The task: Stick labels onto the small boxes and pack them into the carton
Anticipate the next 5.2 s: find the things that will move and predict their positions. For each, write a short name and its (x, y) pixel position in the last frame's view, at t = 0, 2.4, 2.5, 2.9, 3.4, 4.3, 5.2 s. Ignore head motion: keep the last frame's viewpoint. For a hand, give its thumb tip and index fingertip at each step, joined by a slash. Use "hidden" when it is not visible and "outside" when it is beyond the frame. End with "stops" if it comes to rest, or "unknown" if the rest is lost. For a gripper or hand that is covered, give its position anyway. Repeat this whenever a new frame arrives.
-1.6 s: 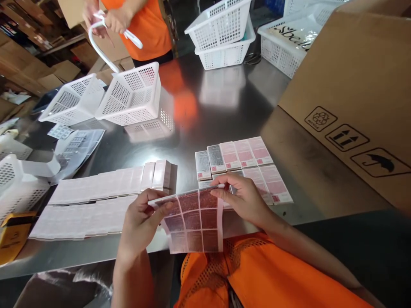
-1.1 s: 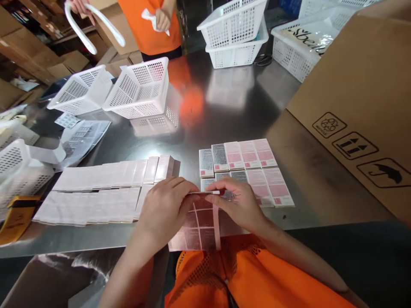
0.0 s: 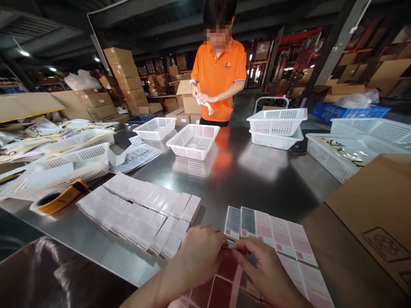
sheet of silver labels: (215, 282) (223, 262) (220, 265) (209, 273) (220, 272) (237, 275) (245, 260)
silver label: hidden hidden hidden (225, 258) (287, 297) (275, 218) (267, 213)
right hand: (233, 247)/(233, 257) (240, 254)/(235, 259) (240, 254)/(235, 259) (238, 266)/(231, 258) (289, 286)/(303, 294) (273, 216)/(281, 213) (268, 207)/(271, 212)

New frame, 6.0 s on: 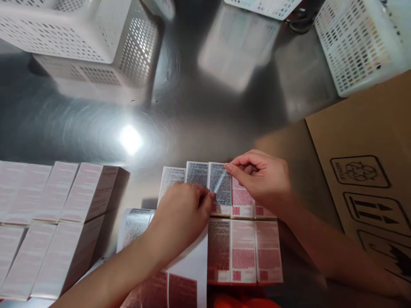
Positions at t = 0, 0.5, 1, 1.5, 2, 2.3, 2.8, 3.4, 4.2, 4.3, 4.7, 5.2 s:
sheet of silver labels: (177, 274) (178, 273) (180, 276) (168, 288) outside outside outside outside outside outside outside outside
silver label: (220, 184) (221, 184) (223, 185) (228, 204) stops
left hand: (211, 193)/(204, 213) (209, 193)/(204, 212) (209, 194)/(202, 214) (214, 205)/(194, 214) (207, 196)/(188, 208) unknown
right hand: (226, 163)/(229, 168) (227, 164)/(229, 168) (227, 164)/(228, 168) (226, 165)/(232, 153) (214, 291)/(216, 206) (254, 299)/(269, 248) outside outside/(269, 301) outside outside/(265, 307) (280, 298)/(276, 305) (272, 296)/outside

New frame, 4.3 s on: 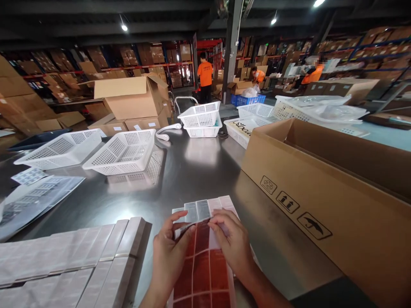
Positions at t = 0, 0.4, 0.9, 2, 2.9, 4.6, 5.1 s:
sheet of silver labels: (202, 267) (205, 262) (201, 272) (209, 265) (211, 279) hidden (196, 272)
silver label: hidden hidden hidden hidden hidden (225, 212) (217, 199)
left hand: (195, 223)/(185, 212) (195, 221)/(187, 211) (193, 223)/(182, 212) (193, 225)/(181, 216) (200, 244)/(200, 235) unknown
right hand: (215, 219)/(210, 222) (215, 219)/(210, 216) (213, 219)/(208, 220) (217, 223)/(213, 220) (211, 238)/(211, 244) (231, 216)/(238, 208) (219, 198)/(223, 195)

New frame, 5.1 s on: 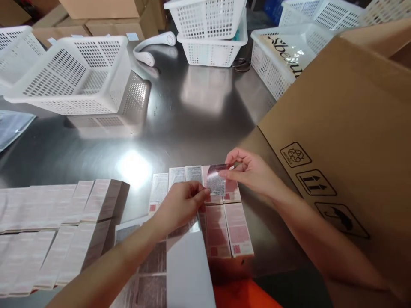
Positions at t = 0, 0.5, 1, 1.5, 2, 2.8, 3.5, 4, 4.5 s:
sheet of silver labels: (170, 269) (175, 253) (174, 246) (174, 247) (175, 247) (166, 256) (139, 295) outside outside
left hand: (211, 189)/(204, 203) (208, 187)/(203, 205) (206, 188)/(197, 202) (206, 189)/(198, 203) (207, 189)/(198, 202) (205, 193)/(195, 206) (154, 224)/(153, 193) (144, 229)/(142, 219) (135, 235)/(140, 210)
right hand: (219, 173)/(226, 166) (210, 164)/(216, 167) (211, 165)/(215, 168) (210, 165)/(215, 168) (210, 165)/(215, 168) (215, 181)/(212, 161) (168, 225)/(167, 208) (162, 225)/(153, 235) (158, 239)/(152, 238)

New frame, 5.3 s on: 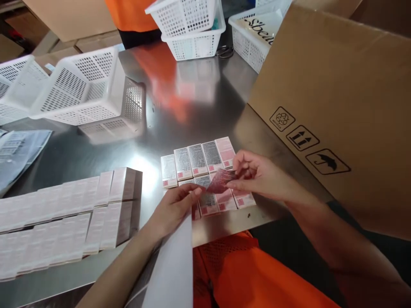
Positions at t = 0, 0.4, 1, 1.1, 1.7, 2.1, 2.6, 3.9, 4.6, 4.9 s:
sheet of silver labels: (168, 269) (192, 264) (211, 263) (212, 260) (213, 253) (213, 254) (213, 257) (202, 222) (171, 208) (164, 223)
silver label: (220, 181) (225, 177) (224, 189) (223, 188) (222, 188) (223, 188) (222, 188) hidden hidden hidden
left hand: (203, 188)/(207, 190) (218, 189)/(216, 182) (221, 196)/(221, 215) (220, 196)/(222, 215) (220, 196)/(220, 213) (219, 197)/(222, 212) (219, 198)/(217, 213) (184, 145)/(180, 159) (136, 202)/(113, 172) (138, 222)/(135, 204)
right hand: (227, 186)/(237, 172) (233, 182)/(239, 167) (220, 173)/(227, 175) (219, 172)/(226, 175) (219, 173)/(225, 175) (219, 173)/(225, 175) (219, 173)/(225, 173) (222, 193)/(218, 172) (198, 198)/(192, 175) (194, 207)/(189, 193)

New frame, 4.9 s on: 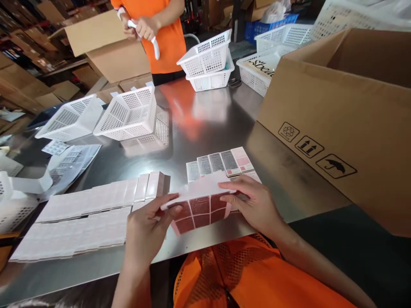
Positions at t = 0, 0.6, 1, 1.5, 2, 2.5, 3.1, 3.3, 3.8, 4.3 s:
sheet of silver labels: (199, 205) (208, 226) (211, 221) (209, 219) (203, 232) (224, 238) (235, 233) (239, 233) stops
silver label: hidden hidden hidden hidden (234, 254) (260, 175) (259, 184) (258, 185) stops
left hand: (180, 203)/(175, 193) (203, 205)/(206, 207) (204, 199)/(210, 204) (215, 195)/(216, 200) (204, 180)/(206, 180) (258, 188)/(252, 198) (257, 192)/(255, 205) (258, 191)/(257, 206) (255, 193)/(255, 208) (254, 194)/(251, 204)
right hand: (221, 194)/(217, 183) (214, 207)/(211, 203) (224, 194)/(220, 192) (229, 195)/(219, 195) (250, 245)/(239, 235) (260, 173)/(264, 166) (257, 167)/(258, 170) (256, 169)/(257, 172) (253, 172)/(255, 175) (253, 172)/(255, 175)

